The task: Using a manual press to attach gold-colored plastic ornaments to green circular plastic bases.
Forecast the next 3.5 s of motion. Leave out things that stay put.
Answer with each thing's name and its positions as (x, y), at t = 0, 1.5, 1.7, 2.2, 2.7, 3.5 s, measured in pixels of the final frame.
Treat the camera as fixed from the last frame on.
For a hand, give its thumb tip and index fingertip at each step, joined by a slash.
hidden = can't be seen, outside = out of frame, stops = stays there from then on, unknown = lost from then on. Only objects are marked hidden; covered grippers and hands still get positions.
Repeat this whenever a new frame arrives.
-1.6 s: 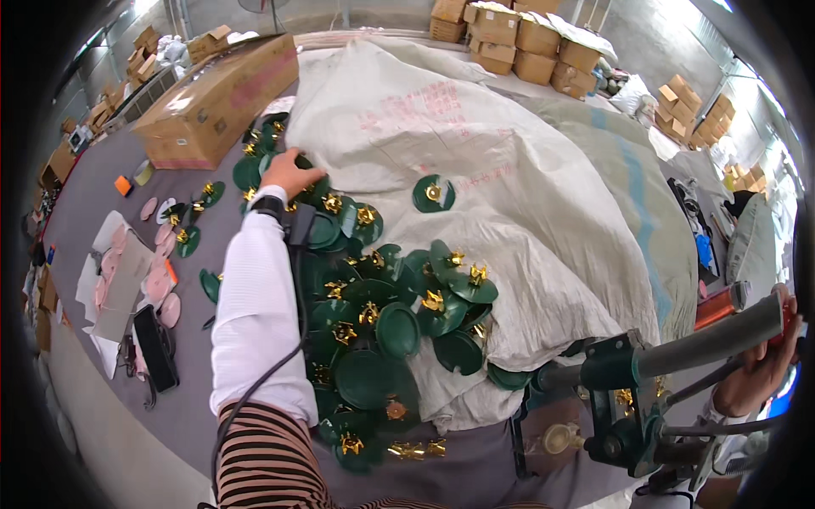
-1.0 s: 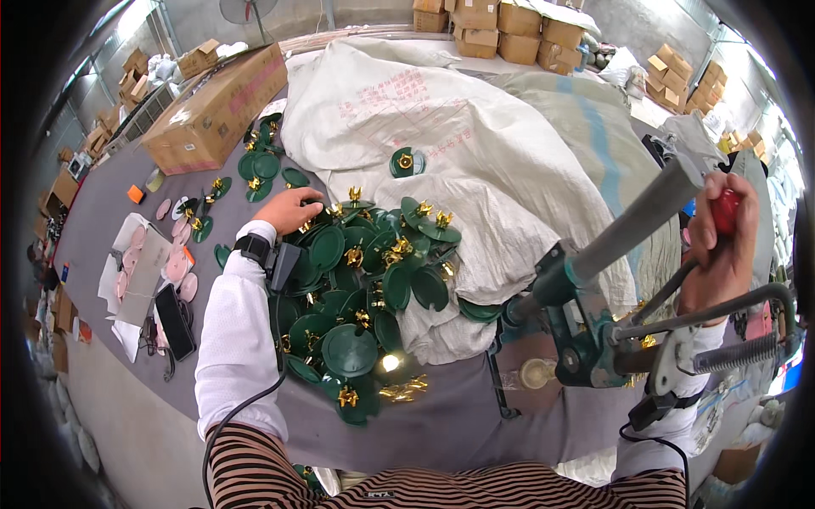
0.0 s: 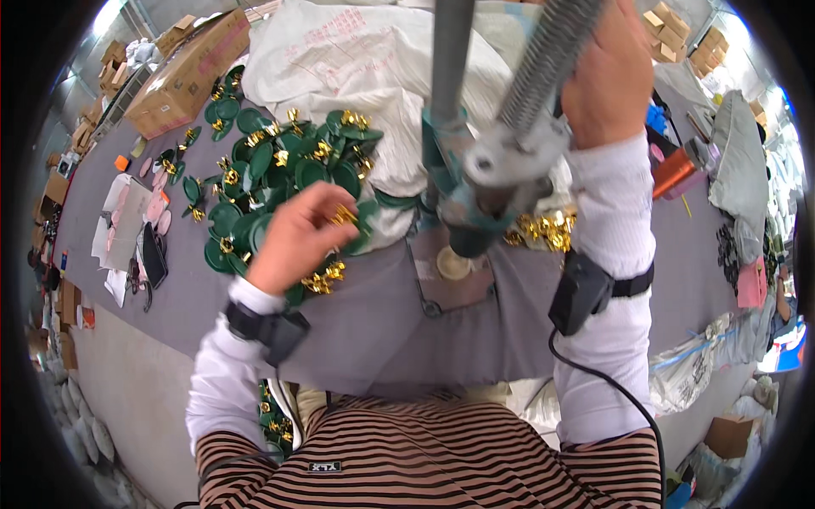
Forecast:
press lever with red knob: hidden (591, 34) (588, 31) (577, 68) (607, 145) (568, 80)
green base with gold ornament: (354, 223) (365, 315) stops
green base with gold ornament: hidden (263, 281) (263, 281) (388, 285) (456, 268) (418, 301)
left hand: (356, 226)/(350, 199) (386, 312)/(372, 273) (322, 298)/(298, 276) (388, 286)/(372, 258) (452, 274)/(438, 230) (425, 289)/(407, 252)
right hand: outside outside outside outside (673, 72)/(641, 37) outside

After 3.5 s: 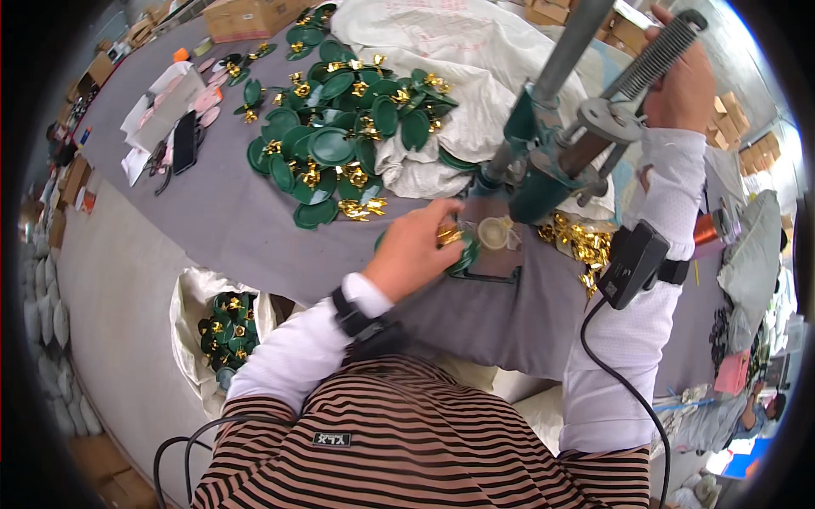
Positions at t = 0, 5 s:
green base with gold ornament: (316, 213) (373, 252)
left hand: (460, 247)/(456, 207) (366, 256)/(362, 249)

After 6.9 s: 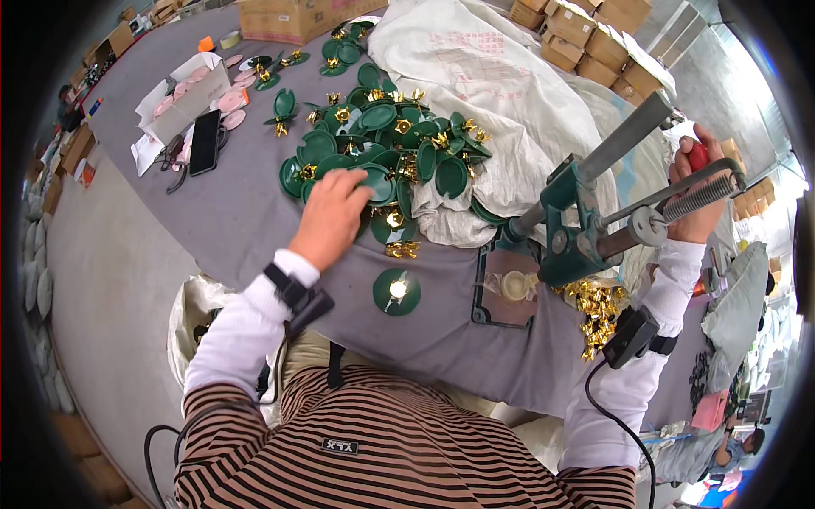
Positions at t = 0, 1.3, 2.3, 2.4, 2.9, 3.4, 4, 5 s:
press lever with red knob: (688, 165) (660, 234) (678, 151) (676, 145) (681, 162) (687, 164) (645, 217) (672, 269)
green base with gold ornament: (396, 291) (396, 291) (396, 291) (386, 313) hidden hidden hidden hidden
green base with gold ornament: (373, 185) (509, 281) (403, 294) (397, 293) hidden hidden hidden hidden
green base with gold ornament: hidden (311, 201) (311, 201) (311, 201) (311, 201) (298, 227) (501, 284) (516, 287)
left hand: (354, 216)/(364, 199) (502, 288)/(503, 265) (409, 292)/(403, 276) (400, 290)/(391, 275) (297, 256)/(284, 232) (293, 234)/(285, 218) (502, 294)/(496, 272) (511, 290)/(518, 255)
right hand: (707, 137)/(685, 119) (728, 190)/(714, 172) (706, 129)/(690, 108) (701, 127)/(684, 106) (690, 136)/(691, 116) (701, 138)/(694, 114) (708, 130)/(692, 115) (738, 274)/(730, 230)

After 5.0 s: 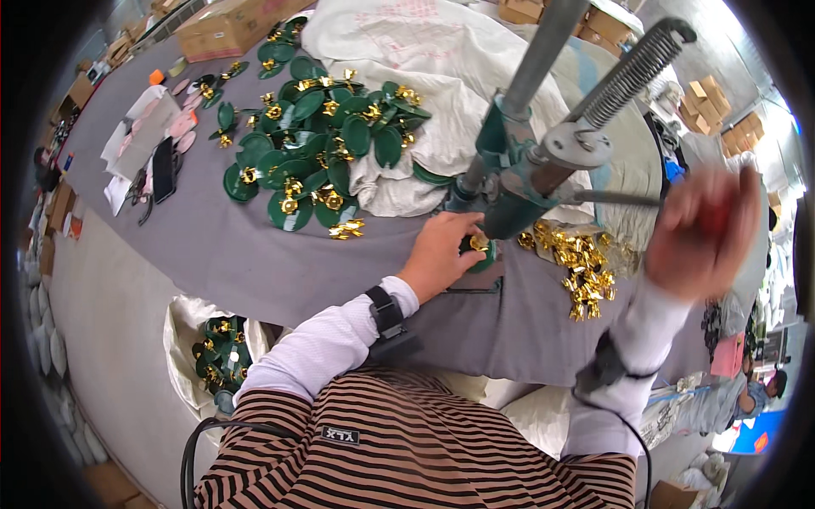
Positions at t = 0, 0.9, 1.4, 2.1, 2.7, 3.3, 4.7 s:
press lever with red knob: (649, 202) (637, 87) (600, 146) (593, 261) (641, 70) (640, 74) (576, 288)
green base with gold ornament: (478, 251) (360, 272) (360, 272) (360, 272) (351, 298) hidden hidden
green base with gold ornament: hidden (383, 185) (473, 249) (479, 249) (366, 270) hidden hidden
green base with gold ornament: hidden hidden (292, 172) (292, 172) (292, 172) (292, 172) (474, 248)
left hand: (476, 255)/(476, 215) (368, 195)/(378, 177) (471, 256)/(464, 231) (483, 263)/(477, 219) (368, 276)/(360, 257) (286, 230)/(299, 213) (475, 260)/(469, 223)
right hand: (738, 199)/(717, 143) (667, 43)/(643, 25) (655, 25)/(631, 12) (618, 346)/(600, 341) (661, 30)/(638, 11) (660, 39)/(640, 19) (583, 377)/(553, 378)

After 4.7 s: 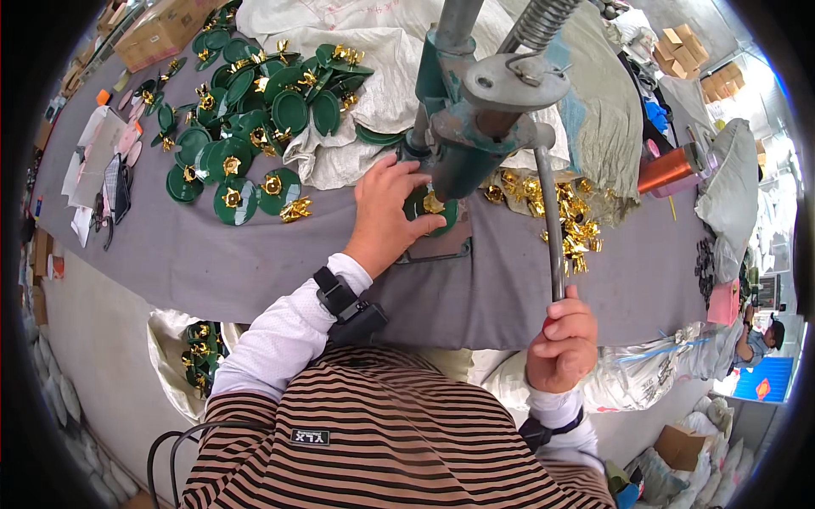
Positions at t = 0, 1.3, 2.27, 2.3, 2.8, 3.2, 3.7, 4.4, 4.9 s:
press lever with red knob: (555, 248) (584, 45) (618, 202) (636, 182) outside outside outside (554, 78) (554, 240)
green base with gold ornament: (433, 210) (321, 251) (321, 251) (321, 251) (307, 285) (208, 351) hidden hidden hidden
green base with gold ornament: (279, 191) (410, 218) (442, 213) (444, 213) (331, 262) (216, 336) hidden hidden hidden
green base with gold ornament: hidden (274, 180) (274, 180) (274, 180) (274, 180) (274, 180) (272, 172) (429, 211) (431, 210)
left hand: (439, 223)/(427, 182) (406, 224)/(402, 177) (442, 220)/(439, 174) (442, 219)/(440, 174) (323, 263)/(323, 235) (215, 346)/(208, 326) (264, 200)/(278, 180) (429, 220)/(420, 192) (433, 227)/(425, 179)
right hand: (571, 353)/(537, 353) outside (707, 287)/(688, 256) (761, 250)/(743, 195) outside outside outside outside (547, 333)/(549, 329)

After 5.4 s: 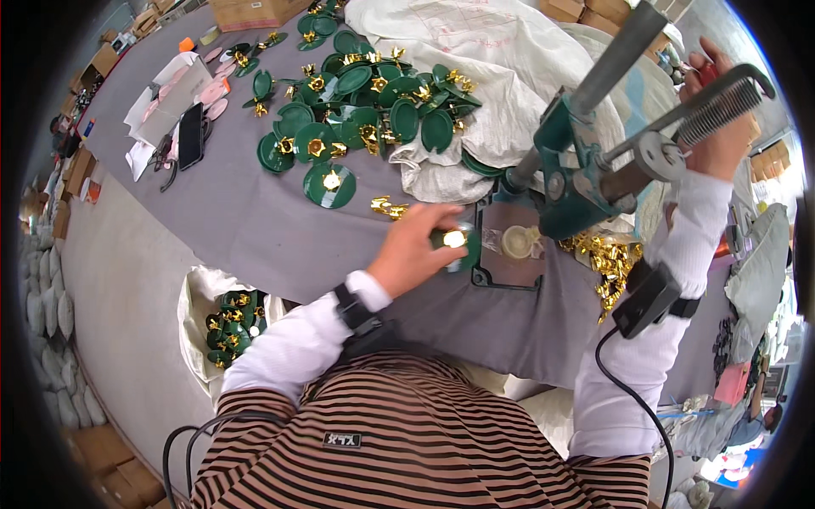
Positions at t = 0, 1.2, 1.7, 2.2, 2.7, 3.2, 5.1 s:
press lever with red knob: (698, 87) (662, 167) (618, 279) (690, 93) (701, 94) (702, 93) (654, 173)
green base with gold ornament: (456, 244) (390, 254) (390, 254) (340, 276) (292, 298) hidden hidden
green base with gold ornament: (330, 185) (520, 244) (523, 243) (468, 251) (318, 274) hidden hidden
green round base: hidden (323, 182) (323, 182) (323, 182) (323, 182) (326, 183) (364, 205)
gold plastic ornament: hidden (379, 204) (379, 204) (379, 204) (379, 204) (379, 204) (360, 196)
left hand: (458, 252)/(457, 209) (512, 253)/(510, 192) (522, 259)/(526, 199) (474, 249)/(472, 204) (310, 282)/(311, 260) (326, 180)/(321, 167) (354, 207)/(353, 194)
right hand: (718, 56)/(704, 38) (742, 77)/(720, 54) (592, 355)/(590, 358) (726, 57)/(708, 38) (715, 58)/(699, 37) (708, 56)/(699, 35) (720, 58)/(706, 39)

